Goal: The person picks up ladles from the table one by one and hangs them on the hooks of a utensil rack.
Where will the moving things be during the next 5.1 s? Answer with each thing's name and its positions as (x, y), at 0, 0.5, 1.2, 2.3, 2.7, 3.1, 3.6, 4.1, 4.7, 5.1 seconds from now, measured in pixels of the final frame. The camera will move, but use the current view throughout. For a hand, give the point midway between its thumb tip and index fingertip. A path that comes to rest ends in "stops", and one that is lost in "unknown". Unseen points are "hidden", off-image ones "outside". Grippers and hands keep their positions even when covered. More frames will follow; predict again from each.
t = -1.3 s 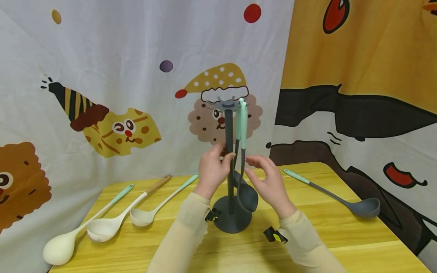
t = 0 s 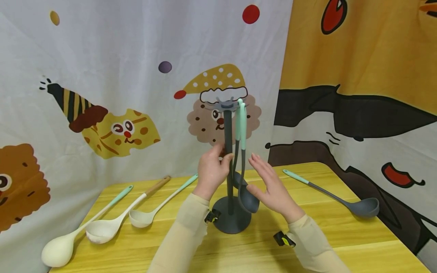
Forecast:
right hand: (249, 172) (250, 176) (259, 182) unknown

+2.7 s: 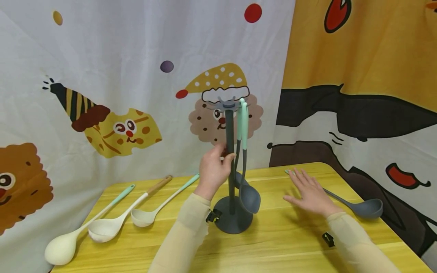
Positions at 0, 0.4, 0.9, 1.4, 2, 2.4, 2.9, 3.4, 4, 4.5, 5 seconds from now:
large grey ladle with mint handle: (335, 196) (335, 196) (335, 196) (335, 196) (335, 196) (335, 196) (334, 195) (335, 195) (334, 196) (332, 197) (327, 199)
right hand: (288, 184) (296, 183) (305, 184) (316, 182) (324, 185) (332, 189) (333, 194) (334, 196) (333, 197) (333, 198) (329, 201)

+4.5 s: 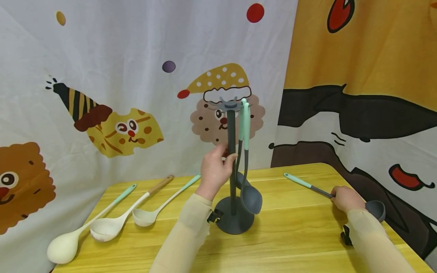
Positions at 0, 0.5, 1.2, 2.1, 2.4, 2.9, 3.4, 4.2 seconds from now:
large grey ladle with mint handle: (335, 198) (330, 200) (318, 195) (305, 183) (302, 180) (296, 173) (291, 167) (282, 161)
right hand: (335, 199) (331, 202) (318, 197) (308, 187) (304, 183) (299, 177) (294, 173) (284, 172)

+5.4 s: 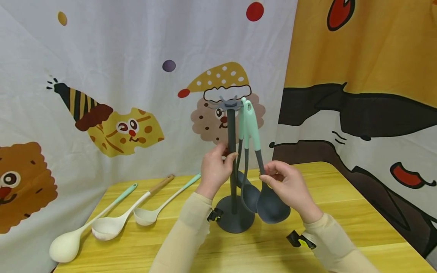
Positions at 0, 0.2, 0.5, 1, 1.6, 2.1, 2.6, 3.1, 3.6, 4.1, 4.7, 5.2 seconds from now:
grey ladle with mint handle: (247, 157) (247, 157) (247, 157) (247, 157) (247, 157) (247, 157) (247, 157) (247, 157) (247, 157) (246, 154) (241, 150) (242, 146)
large grey ladle with mint handle: (262, 165) (258, 167) (254, 168) (248, 169) (242, 172) (240, 170) (238, 167) (238, 167) (238, 167) (242, 166) (246, 155) (251, 151)
right hand: (263, 175) (260, 176) (256, 178) (249, 181) (242, 185) (241, 184) (250, 183) (261, 183) (264, 187) (268, 185) (272, 183) (273, 180)

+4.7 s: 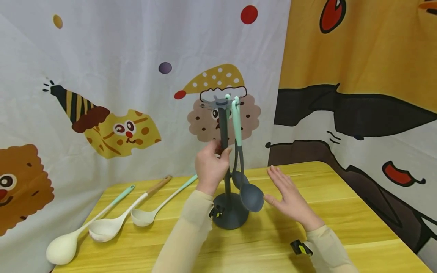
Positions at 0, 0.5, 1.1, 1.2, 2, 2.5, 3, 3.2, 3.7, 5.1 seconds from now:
left hand: (229, 147) (231, 146) (231, 147) (231, 147) (232, 147) (232, 148) (232, 147) (233, 147) (232, 147) (221, 150)
right hand: (267, 183) (268, 179) (263, 152) (263, 145) (260, 115) (252, 99) (242, 96) (241, 96) stops

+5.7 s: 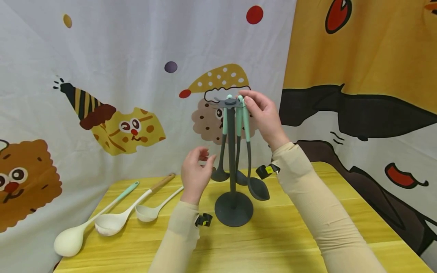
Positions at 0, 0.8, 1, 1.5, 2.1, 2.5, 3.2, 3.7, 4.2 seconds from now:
left hand: (213, 153) (203, 161) (202, 164) (199, 170) (198, 176) (197, 179) (191, 180) (188, 184) (182, 193)

